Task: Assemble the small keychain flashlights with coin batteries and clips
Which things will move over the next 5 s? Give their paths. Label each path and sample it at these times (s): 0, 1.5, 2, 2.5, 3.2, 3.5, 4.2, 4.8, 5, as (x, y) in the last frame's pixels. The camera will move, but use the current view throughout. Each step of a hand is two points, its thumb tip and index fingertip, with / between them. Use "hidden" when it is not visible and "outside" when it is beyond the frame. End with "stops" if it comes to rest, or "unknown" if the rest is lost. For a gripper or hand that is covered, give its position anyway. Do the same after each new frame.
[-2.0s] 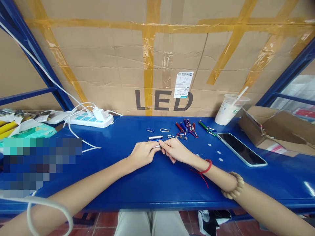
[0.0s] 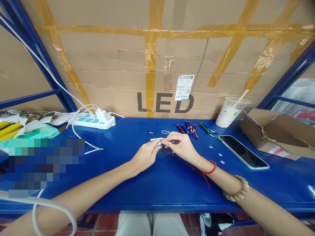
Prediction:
small silver flashlight body: (159, 144) (160, 143) (161, 148) (162, 152) (161, 152) (160, 151) (158, 147) (161, 144) (161, 148)
left hand: (160, 145)/(165, 144) (160, 144)/(165, 143) (165, 148)/(165, 153) (163, 151)/(163, 158) (162, 153)/(160, 159) (159, 152)/(158, 157) (161, 147)/(160, 149) (161, 145)/(166, 149) (159, 150)/(162, 154)
right hand: (161, 141)/(161, 143) (162, 143)/(168, 146) (169, 146)/(166, 149) (168, 151)/(167, 151) (165, 151)/(165, 150) (162, 149)/(164, 150) (161, 146)/(163, 147) (164, 143)/(166, 145) (162, 146)/(164, 150)

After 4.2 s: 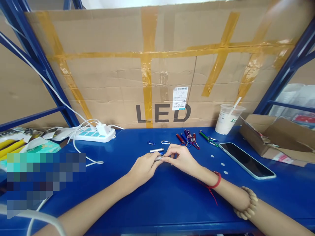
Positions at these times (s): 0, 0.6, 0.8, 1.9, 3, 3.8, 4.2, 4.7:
small silver flashlight body: (158, 159) (161, 156) (161, 160) (160, 159) (151, 147) (158, 154) (160, 154) (160, 161)
left hand: (161, 159)/(160, 161) (161, 157)/(166, 161) (159, 162)/(162, 166) (160, 162)/(164, 163) (155, 147)/(155, 147) (166, 155)/(164, 153) (165, 156)/(164, 157) (164, 162)/(164, 168)
right hand: (160, 158)/(163, 159) (163, 154)/(165, 157) (162, 158)/(164, 162) (161, 164)/(168, 167) (165, 149)/(164, 145) (163, 154)/(160, 146) (164, 152)/(161, 148) (163, 161)/(165, 160)

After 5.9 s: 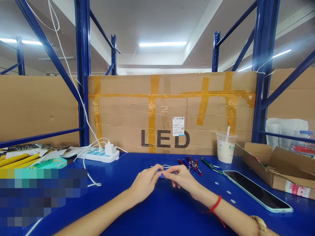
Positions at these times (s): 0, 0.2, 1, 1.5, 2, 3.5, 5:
small silver flashlight body: (160, 170) (159, 168) (162, 178) (160, 176) (158, 170) (160, 174) (160, 177)
left hand: (160, 171)/(164, 173) (159, 168)/(162, 171) (164, 179)/(167, 184) (160, 179)/(165, 174) (159, 171)/(164, 168) (161, 176)/(165, 174) (159, 179)/(167, 180)
right hand: (161, 172)/(163, 179) (162, 170)/(161, 171) (164, 177)/(167, 178) (163, 173)/(165, 180) (162, 170)/(163, 172) (163, 169)/(167, 185) (163, 176)/(165, 180)

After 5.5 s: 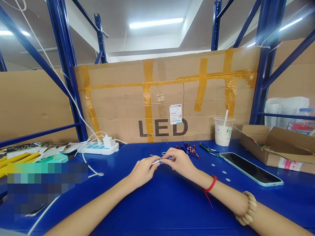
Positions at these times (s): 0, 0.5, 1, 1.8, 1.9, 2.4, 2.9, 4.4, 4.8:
small silver flashlight body: (156, 162) (156, 161) (156, 160) (158, 161) (159, 162) (160, 164) (159, 163) (148, 152) (148, 154)
left hand: (158, 162)/(163, 162) (160, 161)/(161, 163) (158, 160)/(159, 160) (160, 161)/(162, 163) (159, 163)/(164, 165) (161, 166)/(166, 168) (160, 165)/(165, 164) (151, 153)/(151, 153) (152, 155)/(151, 154)
right hand: (161, 160)/(162, 161) (162, 157)/(162, 160) (163, 156)/(162, 157) (162, 159)/(162, 160) (162, 160)/(162, 162) (163, 160)/(163, 163) (163, 160)/(162, 162) (177, 154)/(175, 156) (177, 152)/(175, 153)

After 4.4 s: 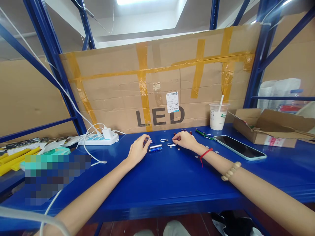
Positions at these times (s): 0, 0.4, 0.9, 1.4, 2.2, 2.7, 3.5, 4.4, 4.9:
small silver flashlight body: (147, 140) (147, 142) (151, 142) (150, 142) (155, 143) (158, 143) (160, 148) (157, 146) (159, 148)
left hand: (150, 140)/(150, 140) (151, 142)/(150, 141) (155, 142)/(154, 144) (153, 141)/(154, 143) (149, 137)/(151, 141) (158, 143)/(161, 147) (158, 149)/(164, 149) (157, 147)/(161, 147) (158, 149)/(164, 147)
right hand: (175, 140)/(173, 142) (175, 138)/(173, 139) (179, 132)/(175, 133) (178, 143)/(178, 142) (172, 135)/(174, 136) (163, 138)/(162, 139) (162, 146)/(165, 149) (161, 145)/(161, 148) (162, 148)/(165, 151)

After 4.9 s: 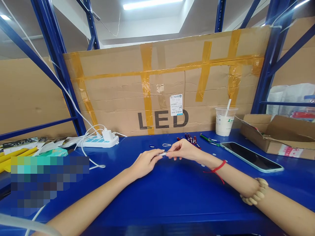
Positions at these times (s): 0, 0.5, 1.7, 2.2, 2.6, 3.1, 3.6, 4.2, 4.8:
left hand: (161, 155)/(167, 153) (162, 157)/(167, 155) (160, 151)/(162, 152) (160, 151)/(163, 150) (161, 154)/(165, 152) (162, 155)/(163, 154) (164, 153)/(168, 161) (163, 156)/(166, 167) (166, 155)/(168, 164)
right hand: (166, 155)/(169, 157) (164, 156)/(171, 160) (165, 149)/(163, 148) (164, 146)/(163, 146) (164, 146)/(164, 146) (164, 148)/(164, 148) (168, 153)/(168, 154) (168, 157)/(167, 159) (166, 154)/(168, 159)

